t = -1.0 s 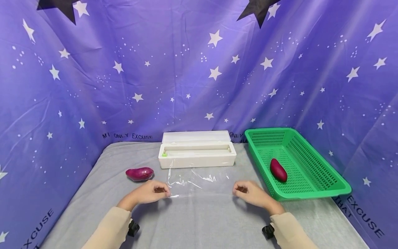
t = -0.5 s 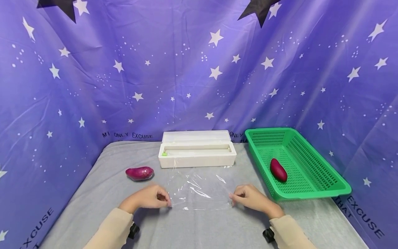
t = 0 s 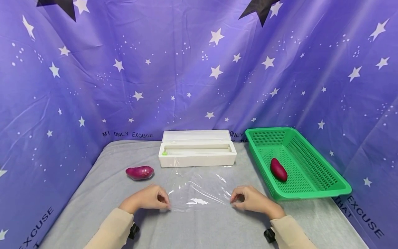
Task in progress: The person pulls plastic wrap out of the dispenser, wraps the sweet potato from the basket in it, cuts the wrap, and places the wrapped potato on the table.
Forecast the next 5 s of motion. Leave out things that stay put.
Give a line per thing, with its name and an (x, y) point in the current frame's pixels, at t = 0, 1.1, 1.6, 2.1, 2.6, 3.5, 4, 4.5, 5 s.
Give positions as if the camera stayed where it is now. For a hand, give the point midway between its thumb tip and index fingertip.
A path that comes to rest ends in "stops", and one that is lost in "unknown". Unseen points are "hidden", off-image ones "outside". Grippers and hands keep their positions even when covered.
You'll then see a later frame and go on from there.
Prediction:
left hand: (171, 210) (175, 191) (184, 182) (195, 178) (205, 175) (220, 172) (225, 171) (231, 169) (234, 169)
right hand: (235, 206) (237, 191) (246, 176) (260, 163) (272, 157) (281, 158) (283, 164) (284, 169) (284, 168)

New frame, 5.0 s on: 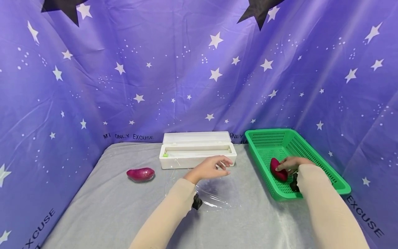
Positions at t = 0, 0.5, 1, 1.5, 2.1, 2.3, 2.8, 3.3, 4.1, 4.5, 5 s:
purple sweet potato: (279, 170) (278, 164) (278, 158) (272, 157) (257, 164) (253, 165) (244, 165) (235, 163) (220, 169) (213, 174) (206, 181)
left hand: (234, 169) (238, 168) (239, 166) (245, 162) (250, 160) (252, 160) (244, 162) (233, 160) (217, 168) (209, 173) (202, 181)
right hand: (283, 168) (283, 163) (281, 158) (274, 156) (263, 165) (260, 166) (253, 167) (249, 166) (233, 172) (225, 176) (218, 183)

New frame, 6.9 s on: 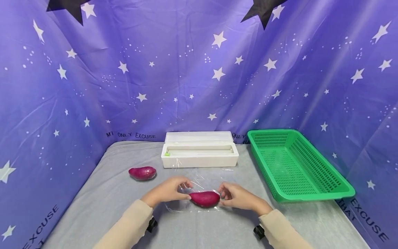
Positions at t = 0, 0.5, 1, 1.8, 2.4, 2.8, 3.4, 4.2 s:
purple sweet potato: (205, 199) (205, 199) (205, 199) (204, 196) (204, 195) (204, 191) (203, 188) (204, 186)
clear plastic wrap sheet: (203, 187) (203, 187) (203, 187) (204, 185) (204, 183) (203, 181) stops
left hand: (194, 196) (191, 214) (190, 210) (193, 198) (193, 193) (192, 189) (191, 183) (204, 189)
right hand: (222, 201) (227, 211) (227, 210) (222, 197) (222, 193) (221, 189) stops

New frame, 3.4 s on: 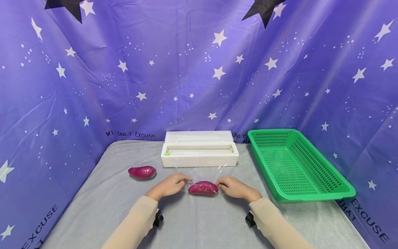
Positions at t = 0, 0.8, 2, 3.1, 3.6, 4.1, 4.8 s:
purple sweet potato: (203, 188) (204, 186) (203, 179) (203, 172) (204, 171) stops
clear plastic wrap sheet: (203, 180) (204, 178) (203, 176) (203, 171) stops
left hand: (191, 182) (204, 188) (202, 180) (200, 175) (204, 174) (204, 171) (205, 169)
right hand: (221, 188) (222, 187) (210, 182) (210, 175) (210, 173) (213, 171) (213, 169)

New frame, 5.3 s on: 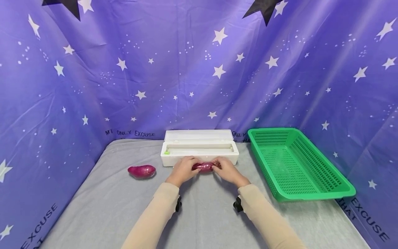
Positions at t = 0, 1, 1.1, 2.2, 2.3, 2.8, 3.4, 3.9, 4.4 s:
left hand: (204, 167) (204, 168) (204, 168) (190, 157) (187, 155) (175, 153) (172, 154) stops
right hand: (215, 166) (232, 151) (233, 150) (238, 150) stops

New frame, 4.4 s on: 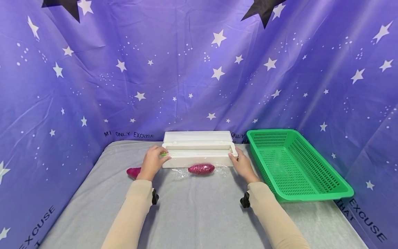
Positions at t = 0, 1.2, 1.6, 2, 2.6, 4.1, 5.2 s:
small green slide cutter: (165, 154) (169, 154) (171, 154) (172, 155) (174, 154) (179, 154) (184, 154)
left hand: (171, 156) (172, 156) (173, 156) (173, 157) (174, 156) (181, 155) (186, 155)

